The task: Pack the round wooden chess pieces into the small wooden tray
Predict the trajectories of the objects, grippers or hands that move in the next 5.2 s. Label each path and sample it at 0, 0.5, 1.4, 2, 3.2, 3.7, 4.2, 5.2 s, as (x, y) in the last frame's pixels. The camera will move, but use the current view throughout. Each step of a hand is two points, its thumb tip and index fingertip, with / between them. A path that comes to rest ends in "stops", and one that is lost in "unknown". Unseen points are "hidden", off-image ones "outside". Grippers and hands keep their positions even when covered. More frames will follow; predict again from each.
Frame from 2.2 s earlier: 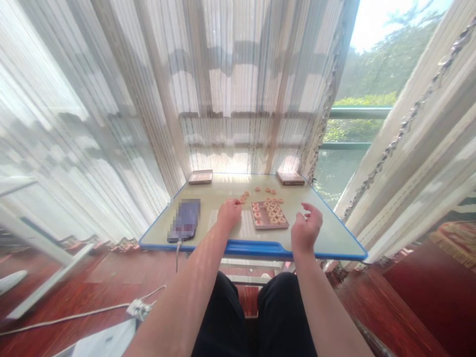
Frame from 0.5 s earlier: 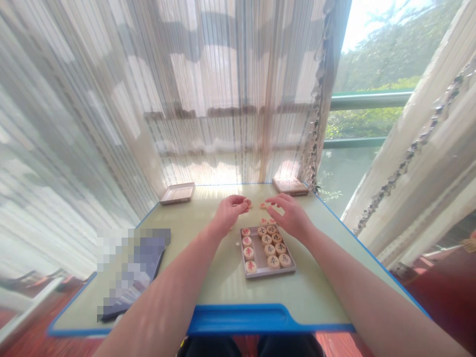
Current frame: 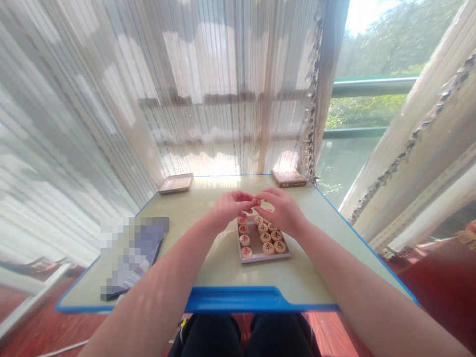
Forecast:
round wooden chess piece: (256, 202) (259, 202) (245, 241) (246, 243) (247, 250) stops
left hand: (261, 204)/(255, 202) (260, 204)/(255, 204) (239, 196)/(238, 193) (236, 197)/(237, 202) (223, 195)/(227, 199) (221, 200)/(222, 203) (233, 200)/(234, 198) (242, 204)/(241, 202)
right hand: (258, 206)/(254, 202) (260, 206)/(254, 203) (247, 246)/(245, 241) (249, 256)/(246, 251) (281, 199)/(272, 196) (276, 206)/(267, 206) (278, 197)/(270, 194) (263, 202)/(260, 203)

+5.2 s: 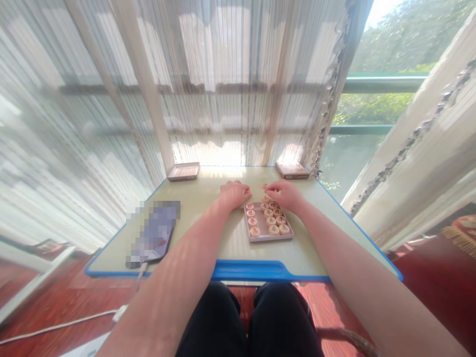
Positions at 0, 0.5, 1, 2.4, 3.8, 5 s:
round wooden chess piece: hidden hidden (261, 185) (259, 213) (258, 209) (258, 209)
left hand: (248, 192)/(247, 191) (244, 184)/(248, 185) (260, 191)/(260, 180) (232, 182)/(236, 166) (241, 192)/(239, 192) (239, 191)/(238, 191)
right hand: (269, 191)/(266, 193) (268, 203)/(263, 205) (265, 190)/(262, 184) (260, 215)/(260, 215) (260, 202)/(259, 201) (282, 175)/(277, 179)

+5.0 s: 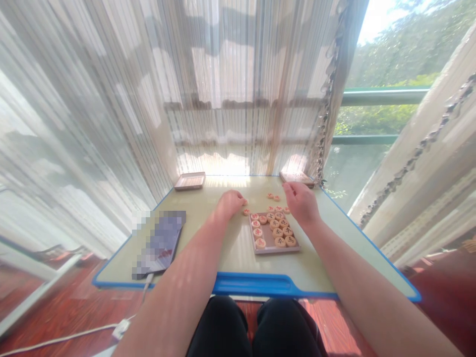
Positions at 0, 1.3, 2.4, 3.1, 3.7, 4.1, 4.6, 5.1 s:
round wooden chess piece: (244, 203) (264, 200) (263, 215) stops
round wooden chess piece: hidden hidden hidden hidden (274, 203) (275, 202) (268, 214) (266, 228)
left hand: (244, 200)/(243, 200) (264, 202)/(263, 203) (244, 193)/(245, 197) (245, 200)/(248, 199) (242, 204)/(243, 204) (243, 203)/(245, 204) (246, 203)/(247, 202) (248, 201)/(246, 192)
right hand: (286, 185)/(282, 189) (265, 207)/(263, 201) (262, 218)/(263, 215) (272, 197)/(267, 198) (275, 202)/(274, 203) (275, 203)/(275, 202) (270, 215)/(267, 212) (268, 235)/(266, 235)

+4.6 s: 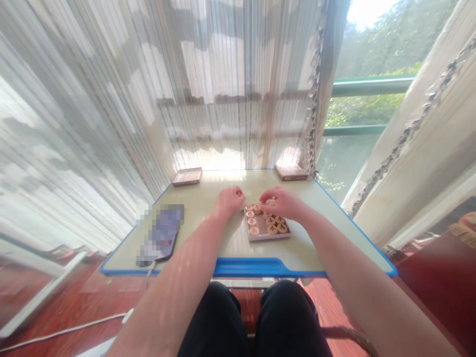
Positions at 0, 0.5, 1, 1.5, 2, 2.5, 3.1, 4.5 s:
round wooden chess piece: (263, 204) (260, 218) (261, 219) (261, 219) (261, 217) (260, 216) (260, 216) hidden
round wooden chess piece: hidden hidden hidden hidden hidden (244, 192) (242, 192) (261, 214)
left hand: (242, 195)/(243, 194) (244, 193)/(242, 184) (243, 194)/(243, 187) (245, 194)/(244, 185) (246, 195)/(246, 187) (245, 193)/(246, 190) (244, 193)/(246, 193) (261, 216)/(262, 214)
right hand: (264, 205)/(261, 203) (262, 223)/(260, 223) (262, 223)/(264, 224) (264, 225)/(263, 224) (261, 218)/(265, 219) (265, 205)/(264, 207) (285, 194)/(278, 192) (287, 195)/(286, 195)

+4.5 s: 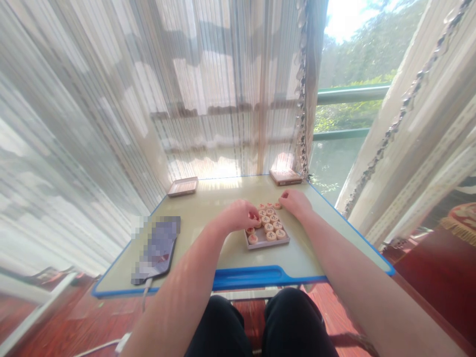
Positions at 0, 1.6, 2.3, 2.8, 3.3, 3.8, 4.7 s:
round wooden chess piece: (280, 203) (261, 225) (260, 235) (262, 240) stops
right hand: (282, 200)/(282, 200) (265, 233)/(261, 234) (264, 240)/(260, 239) (265, 238)/(260, 245) (261, 220)/(260, 223) (280, 203)/(276, 205) (279, 206)/(278, 201)

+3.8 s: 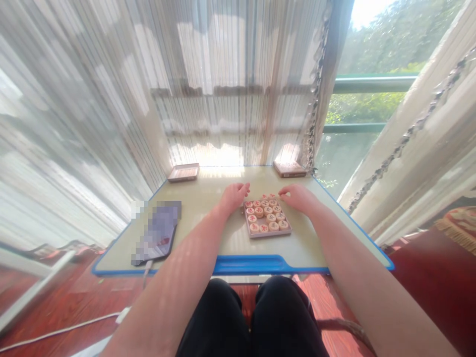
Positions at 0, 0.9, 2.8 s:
round wooden chess piece: (282, 196) (283, 196) (260, 219)
right hand: (283, 195)/(278, 196) (282, 198)/(281, 193) (267, 226)/(265, 228)

